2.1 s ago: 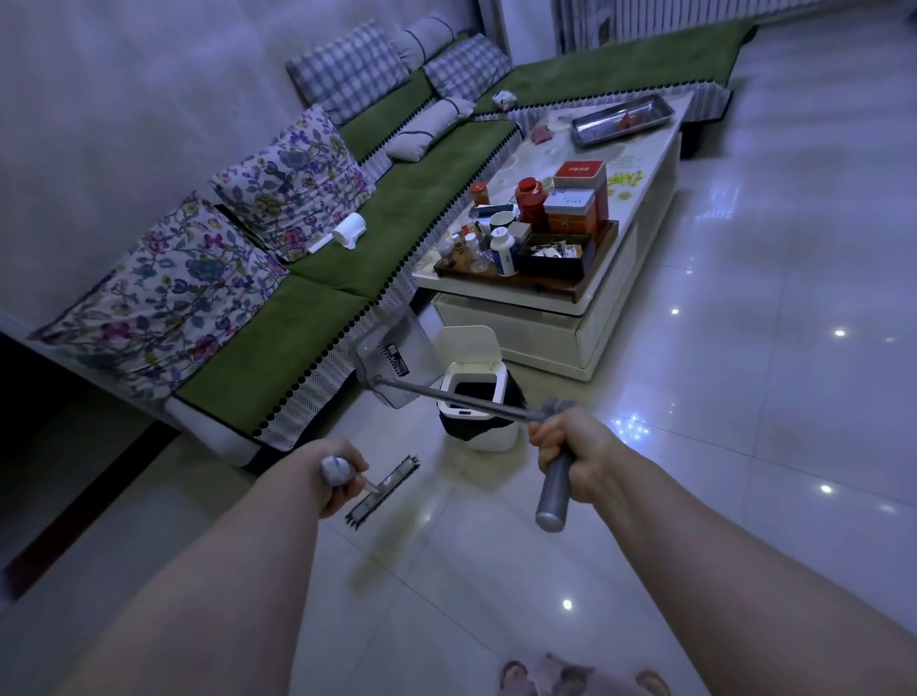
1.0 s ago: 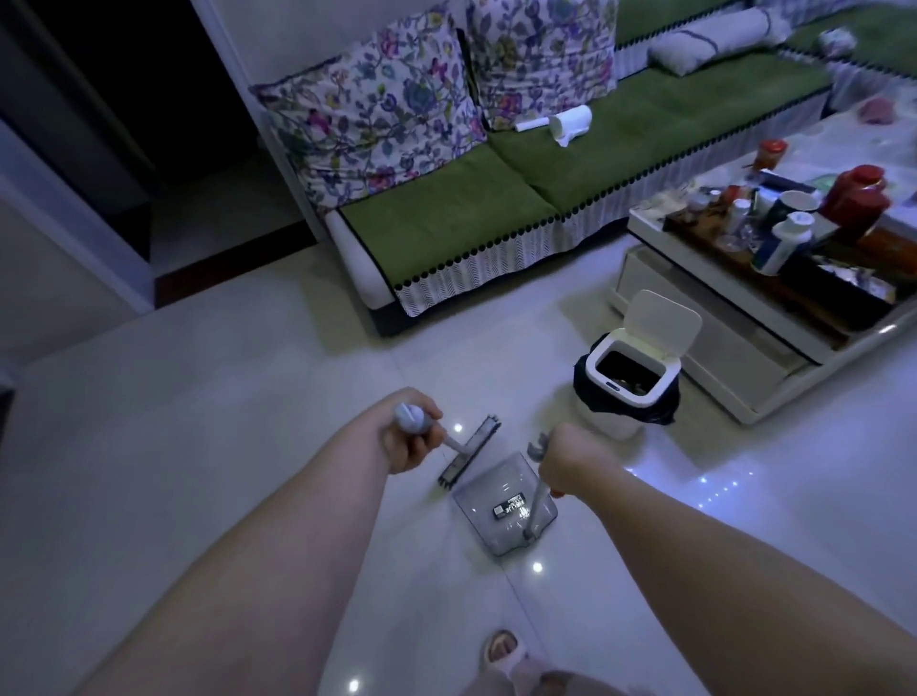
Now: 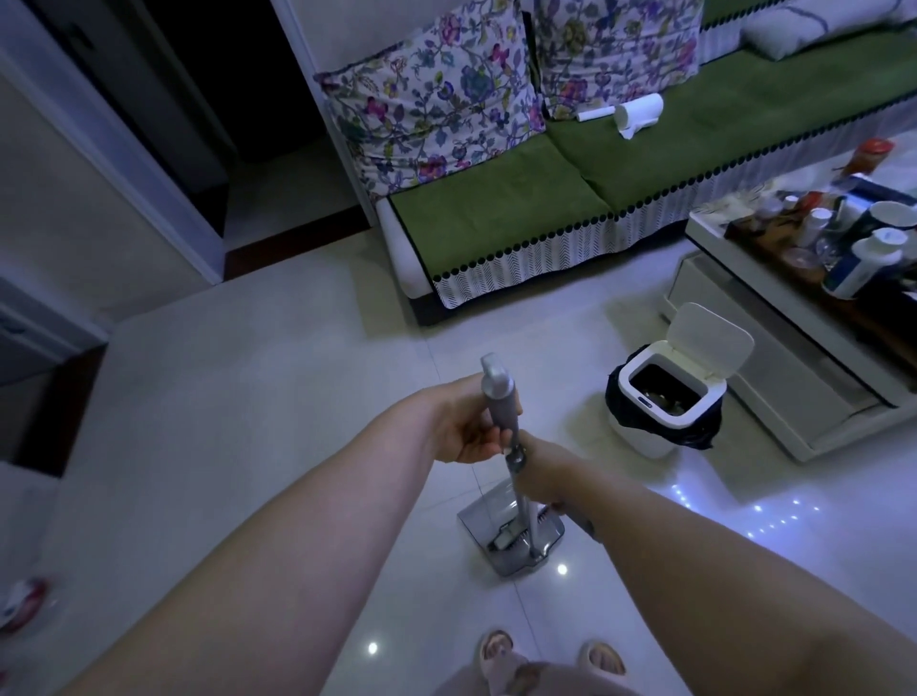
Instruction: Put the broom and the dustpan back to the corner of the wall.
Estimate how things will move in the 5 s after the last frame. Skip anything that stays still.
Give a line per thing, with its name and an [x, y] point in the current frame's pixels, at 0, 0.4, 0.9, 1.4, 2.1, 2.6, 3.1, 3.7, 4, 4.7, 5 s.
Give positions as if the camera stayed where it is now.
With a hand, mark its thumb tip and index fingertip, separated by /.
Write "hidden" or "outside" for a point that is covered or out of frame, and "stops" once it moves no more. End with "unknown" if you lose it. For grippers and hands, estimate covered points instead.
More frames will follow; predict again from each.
gray long-handled broom: [514, 466] [523, 469] [509, 453] [412, 528] outside hidden hidden hidden hidden hidden hidden
translucent gray long-handled dustpan: [512, 528] [512, 533] [517, 533] [498, 549] outside outside outside outside outside hidden outside
left hand: [522, 412]/[518, 429] [509, 424]/[525, 435] [497, 418]/[505, 399] [364, 508]/[353, 493] outside unknown
right hand: [518, 472]/[505, 453] [520, 476]/[530, 460] [540, 464]/[559, 469] [437, 481]/[424, 473] outside unknown

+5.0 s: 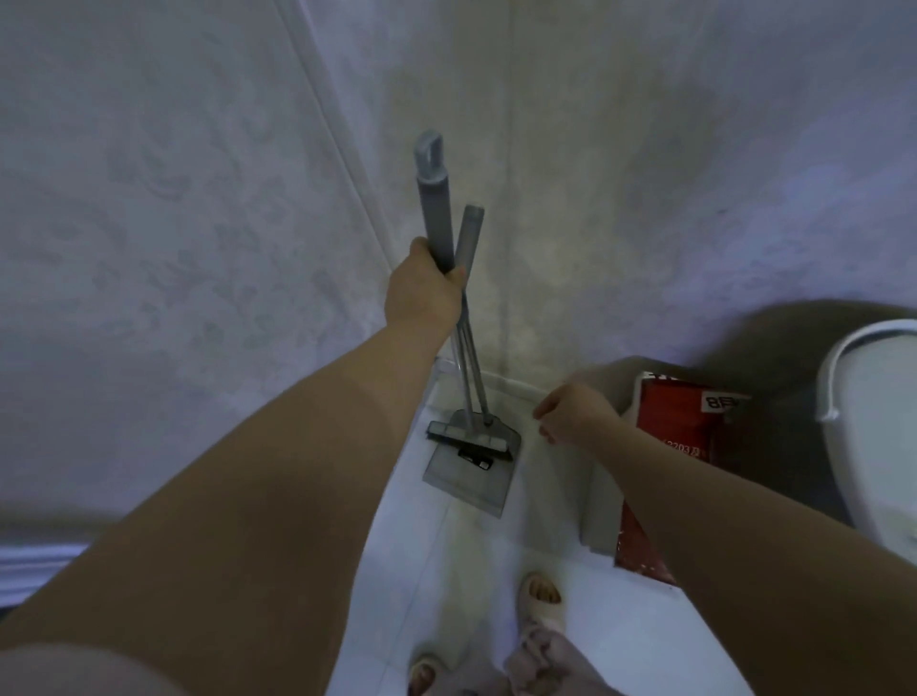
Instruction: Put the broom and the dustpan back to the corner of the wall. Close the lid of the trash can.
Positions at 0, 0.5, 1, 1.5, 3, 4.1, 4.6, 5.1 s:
left hand: [458, 264]/[439, 253] [444, 335]/[443, 347] [496, 616]/[469, 646] outside unknown
right hand: [545, 421]/[536, 418] [520, 413]/[515, 420] outside outside unknown

